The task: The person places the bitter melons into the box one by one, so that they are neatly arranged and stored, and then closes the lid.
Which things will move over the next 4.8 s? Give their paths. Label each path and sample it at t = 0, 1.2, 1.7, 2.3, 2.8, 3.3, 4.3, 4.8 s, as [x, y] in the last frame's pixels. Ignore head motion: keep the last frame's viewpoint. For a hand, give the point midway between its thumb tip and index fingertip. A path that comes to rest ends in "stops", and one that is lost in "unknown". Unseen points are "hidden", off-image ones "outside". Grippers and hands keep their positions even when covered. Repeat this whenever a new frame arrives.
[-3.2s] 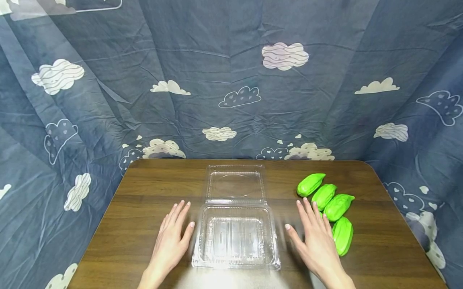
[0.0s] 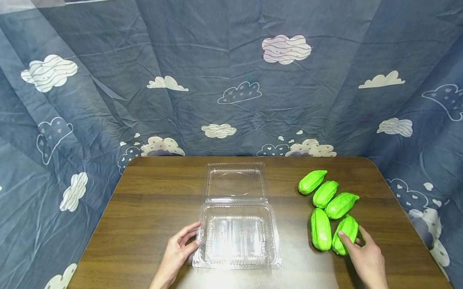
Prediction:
green bitter melon: [345, 234] [351, 239] [352, 233] [346, 229] [338, 224] [334, 222] [308, 215] [290, 217]
right hand: [355, 228] [364, 235] [366, 232] [360, 228] [349, 223] [346, 221] [322, 216] [305, 217]

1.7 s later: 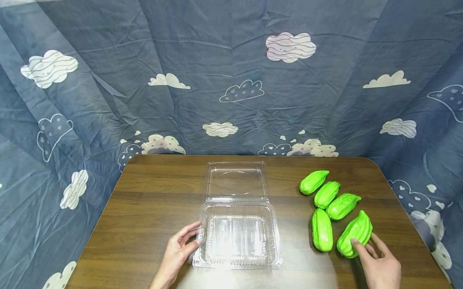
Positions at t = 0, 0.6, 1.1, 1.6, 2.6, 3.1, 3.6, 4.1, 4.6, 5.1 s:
green bitter melon: [354, 235] [349, 231] [341, 226] [337, 224] [310, 217] [293, 218] [276, 217] [262, 221] [252, 223] [244, 226]
right hand: [368, 234] [362, 229] [351, 224] [348, 223] [324, 217] [307, 218] [290, 216] [275, 219] [264, 221] [255, 223]

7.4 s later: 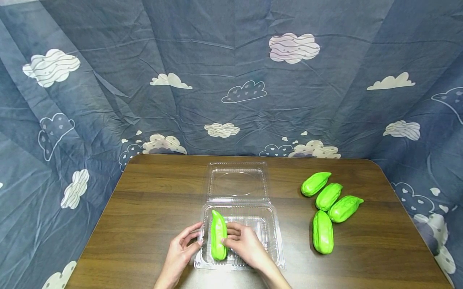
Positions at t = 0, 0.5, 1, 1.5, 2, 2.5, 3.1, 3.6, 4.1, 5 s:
right hand: [229, 231] [225, 232] [224, 232] [225, 231] [230, 231] [233, 229] [238, 231] [249, 231] [265, 229] [299, 228]

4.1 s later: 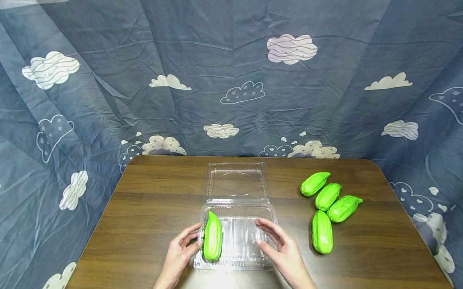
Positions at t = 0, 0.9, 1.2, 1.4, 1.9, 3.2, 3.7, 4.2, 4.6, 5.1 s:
green bitter melon: [322, 232] [322, 232] [322, 232] [322, 232] [322, 232] [315, 232] [315, 233] [310, 231] [304, 226] [293, 220]
right hand: [264, 229] [298, 228] [307, 228] [313, 228] [331, 224] [325, 227] [324, 228] [319, 226] [313, 222] [303, 218]

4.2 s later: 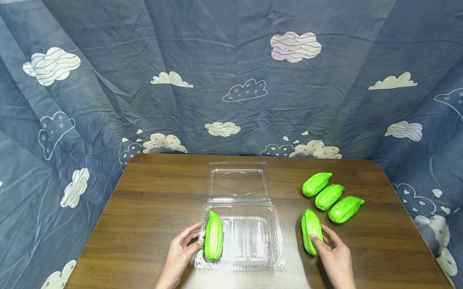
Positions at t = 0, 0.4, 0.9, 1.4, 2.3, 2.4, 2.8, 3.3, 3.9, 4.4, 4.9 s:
green bitter melon: [312, 232] [306, 227] [295, 221] [279, 221] [251, 227] [250, 226] [244, 227] [237, 230] [235, 234] stops
right hand: [321, 226] [315, 222] [304, 218] [290, 219] [261, 224] [260, 224] [253, 224] [245, 226] [243, 228] stops

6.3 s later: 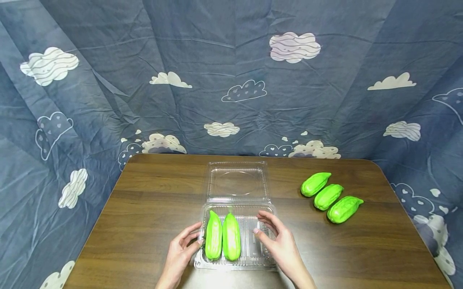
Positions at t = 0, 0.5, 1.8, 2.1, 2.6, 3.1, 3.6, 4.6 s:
right hand: [262, 220] [281, 217] [342, 213] [349, 212] [356, 208] [358, 205] [356, 205] [355, 210]

